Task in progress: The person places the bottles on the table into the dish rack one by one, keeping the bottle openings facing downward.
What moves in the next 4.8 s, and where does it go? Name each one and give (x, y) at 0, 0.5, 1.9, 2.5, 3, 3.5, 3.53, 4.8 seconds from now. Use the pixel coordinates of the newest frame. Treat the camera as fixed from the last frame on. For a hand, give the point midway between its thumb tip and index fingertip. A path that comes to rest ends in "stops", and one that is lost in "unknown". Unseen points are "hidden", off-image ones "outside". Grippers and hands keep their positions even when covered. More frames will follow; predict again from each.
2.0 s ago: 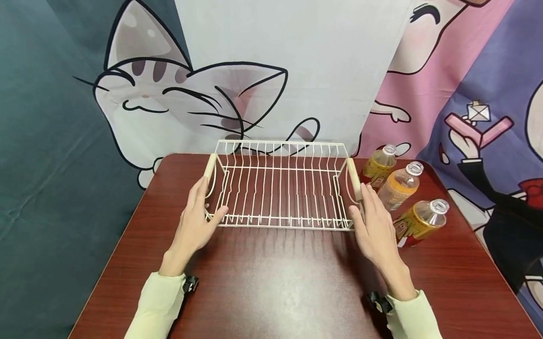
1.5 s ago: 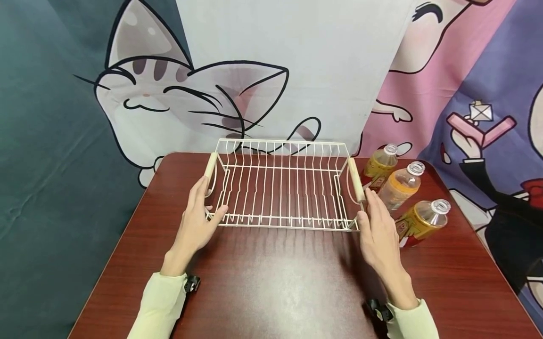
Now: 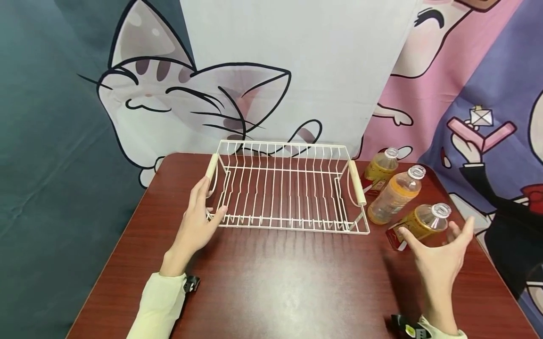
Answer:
plastic bottle with red and gold label: (418, 226) (418, 226) (436, 221) (419, 220) (380, 216) (353, 217) (351, 218) (322, 230)
left hand: (215, 192) (215, 192) (217, 192) (217, 190) (247, 203) (281, 217) (283, 217) (308, 230)
right hand: (440, 222) (423, 227) (434, 226) (421, 222) (392, 222) (369, 221) (368, 221) (334, 232)

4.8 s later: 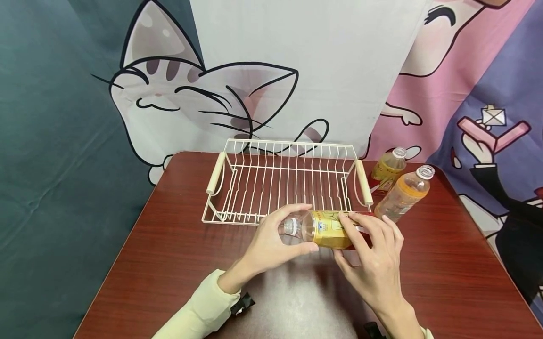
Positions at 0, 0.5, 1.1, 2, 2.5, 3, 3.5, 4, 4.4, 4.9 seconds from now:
plastic bottle with red and gold label: (327, 229) (326, 228) (327, 220) (331, 217) (329, 217) (326, 212) (323, 201) (310, 193) (306, 188) (297, 175)
left hand: (314, 228) (312, 226) (301, 222) (307, 229) (307, 233) (293, 229) (258, 222) (222, 203) stops
right hand: (340, 231) (337, 230) (373, 216) (347, 208) (344, 205) (340, 199) (337, 188) (323, 177) (317, 174) (306, 157)

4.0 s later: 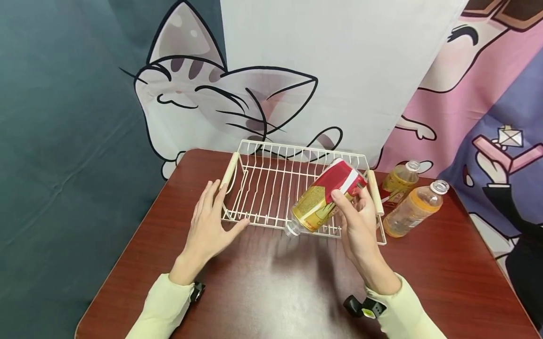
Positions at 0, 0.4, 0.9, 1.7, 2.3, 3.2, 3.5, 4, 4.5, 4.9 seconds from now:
plastic bottle with red and gold label: (324, 198) (321, 193) (312, 179) (283, 146) (271, 145) (258, 156) (257, 161) stops
right hand: (338, 183) (332, 179) (323, 163) (288, 129) (272, 126) (258, 137) (257, 143) stops

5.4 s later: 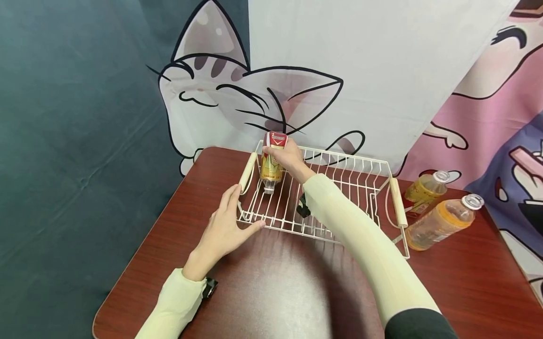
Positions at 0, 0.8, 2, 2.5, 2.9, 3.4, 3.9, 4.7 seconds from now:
right hand: (271, 144) (271, 144) (311, 133) (361, 144) (416, 172) (464, 210) (484, 224) (443, 222)

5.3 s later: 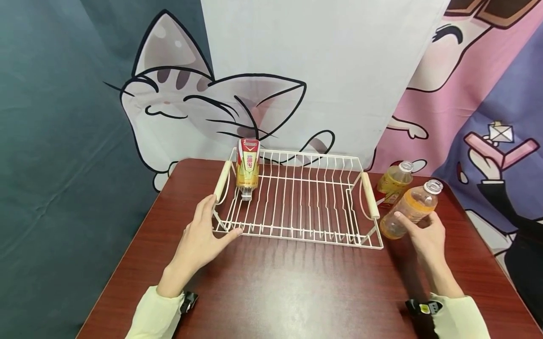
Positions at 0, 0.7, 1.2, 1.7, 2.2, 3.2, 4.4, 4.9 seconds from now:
clear bottle with orange label: (410, 210) (417, 216) (425, 217) (424, 220) (404, 227) (345, 245) (336, 240) (339, 227)
left hand: (226, 213) (225, 211) (224, 208) (247, 213) (276, 220) (322, 241) (316, 242) (305, 230)
right hand: (406, 211) (412, 215) (420, 217) (420, 217) (400, 220) (349, 241) (338, 236) (359, 227)

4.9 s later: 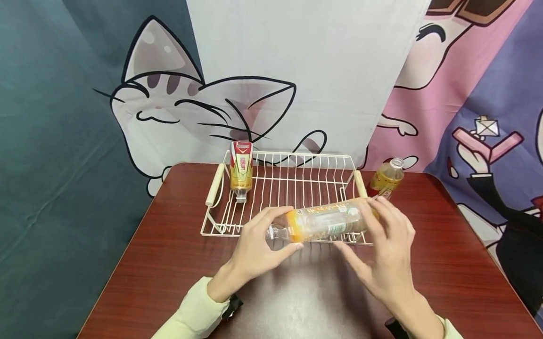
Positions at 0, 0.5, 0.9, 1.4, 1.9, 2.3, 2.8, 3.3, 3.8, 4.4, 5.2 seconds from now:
clear bottle with orange label: (325, 222) (328, 216) (335, 217) (338, 215) (339, 219) (339, 219) (343, 216) (351, 206) (350, 199) (339, 187) (321, 158)
left hand: (298, 229) (294, 227) (299, 231) (302, 231) (303, 236) (303, 236) (297, 234) (259, 222) (227, 210) (222, 211) (222, 212)
right hand: (350, 224) (390, 207) (370, 209) (345, 218) (344, 213) (344, 213) (349, 209) (358, 195) (354, 187) (341, 173) (324, 142)

